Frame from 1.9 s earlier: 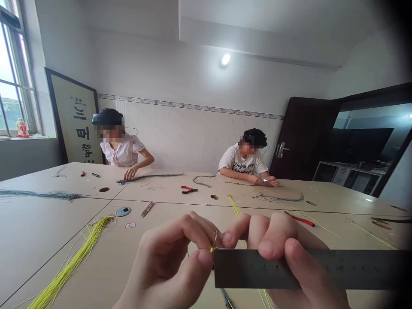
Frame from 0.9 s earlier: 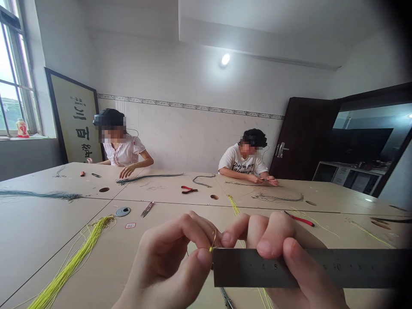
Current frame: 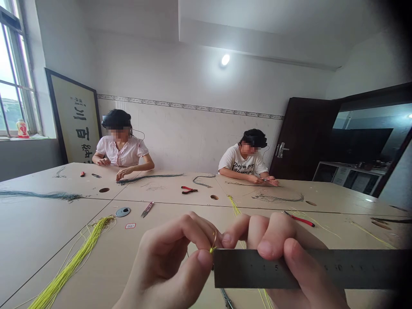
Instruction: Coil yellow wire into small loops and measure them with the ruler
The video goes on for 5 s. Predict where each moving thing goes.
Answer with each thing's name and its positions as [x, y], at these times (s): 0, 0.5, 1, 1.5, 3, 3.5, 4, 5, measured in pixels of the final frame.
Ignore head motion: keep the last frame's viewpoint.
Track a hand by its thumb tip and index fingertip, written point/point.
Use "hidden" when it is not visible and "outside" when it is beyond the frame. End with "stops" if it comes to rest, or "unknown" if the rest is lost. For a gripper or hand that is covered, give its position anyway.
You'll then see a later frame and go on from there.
steel ruler: [309, 269] [311, 272] [332, 275] [331, 276] [314, 274] [259, 178] [277, 169] [300, 234]
yellow wire with metal hook: [212, 250] [211, 251] [213, 247] [215, 249] [211, 231] [210, 224] [210, 225] [193, 213]
left hand: [230, 245]/[206, 277] [233, 243]/[208, 274] [215, 240]/[210, 271] [215, 241]/[209, 273] [208, 226]/[211, 250] [197, 229]/[206, 241] [199, 227]/[202, 245] [192, 211]/[196, 234]
right hand: [291, 237]/[273, 266] [299, 240]/[274, 271] [311, 241]/outside [310, 242]/outside [333, 231]/[282, 270] [219, 217]/[203, 221] [212, 217]/[211, 237] [315, 207]/[262, 209]

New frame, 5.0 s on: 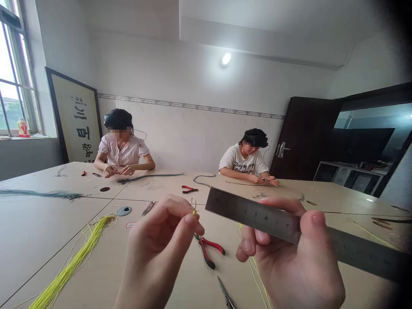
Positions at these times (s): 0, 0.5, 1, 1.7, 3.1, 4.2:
steel ruler: [303, 233] [311, 249] [312, 249] [310, 250] stops
yellow wire with metal hook: [195, 212] [208, 227] [211, 234] [211, 237] [210, 241] [210, 242]
left hand: [194, 210]/[197, 232] [204, 221]/[206, 249] [206, 229]/[212, 260] [205, 235]/[212, 265] [207, 238]/[208, 269] [226, 233]/[208, 243]
right hand: [318, 206]/[265, 208] [311, 216]/[273, 239] [307, 213]/[271, 240] [309, 211]/[276, 236] [315, 216]/[282, 240] [315, 213]/[279, 237]

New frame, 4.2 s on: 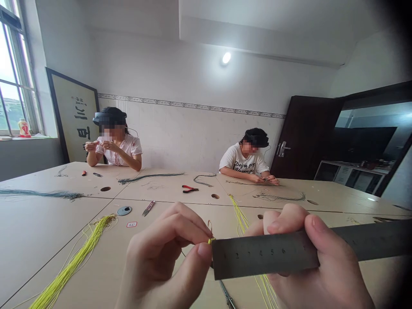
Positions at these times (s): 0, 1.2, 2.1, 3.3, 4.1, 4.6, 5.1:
steel ruler: [309, 251] [309, 250] [308, 250] [308, 251] [211, 283] [200, 277] [186, 270]
yellow wire with metal hook: [210, 241] [210, 241] [210, 241] [210, 242] [205, 230] [205, 219] [196, 204]
left hand: [226, 232]/[207, 243] [207, 236]/[206, 270] [209, 233]/[209, 262] [208, 237]/[210, 266] [202, 227]/[208, 252] [196, 222]/[201, 238] [192, 209]/[192, 223]
right hand: [315, 212]/[279, 236] [314, 214]/[279, 238] [312, 210]/[278, 234] [311, 214]/[278, 239] [179, 245]/[186, 253] unknown

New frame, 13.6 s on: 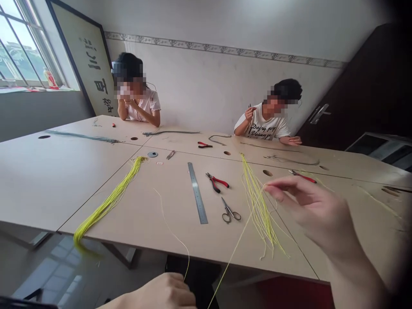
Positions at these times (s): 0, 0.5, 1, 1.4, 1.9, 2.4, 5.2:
yellow wire with metal hook: [257, 199] [245, 190] [229, 144] [230, 154] [233, 152] [233, 151] [215, 134]
red and black needle-nose pliers: [214, 181] [214, 181] [214, 181] [214, 181] [214, 181] [214, 181] [234, 142]
left hand: outside [172, 299]/[183, 298] [226, 139]/[223, 150] [229, 151]/[224, 164] [233, 150]/[227, 160] [220, 152]/[227, 157] [214, 130]/[217, 143]
right hand: [266, 187]/[268, 188] [248, 186]/[247, 187] [237, 142]/[230, 147] [238, 150]/[233, 154] [243, 148]/[241, 149] [238, 147]/[238, 149] [223, 148]/[220, 146]

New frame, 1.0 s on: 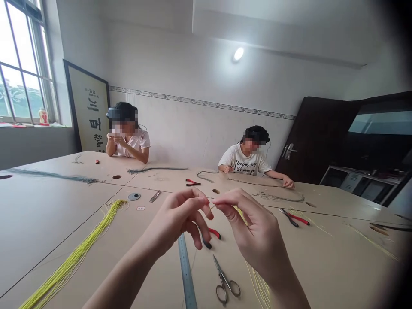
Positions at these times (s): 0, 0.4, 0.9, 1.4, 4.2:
yellow wire with metal hook: [212, 203] [215, 214] [218, 213] [217, 213] [197, 191]
red and black needle-nose pliers: [209, 233] [209, 233] [209, 233] [209, 233] [220, 192]
left hand: [208, 199]/[207, 209] [214, 210]/[209, 225] [218, 209]/[212, 220] [203, 210]/[211, 219] [195, 187]/[199, 201]
right hand: [220, 203]/[213, 209] [222, 210]/[218, 216] [228, 209]/[225, 211] [222, 209]/[222, 213] [209, 197]/[207, 194]

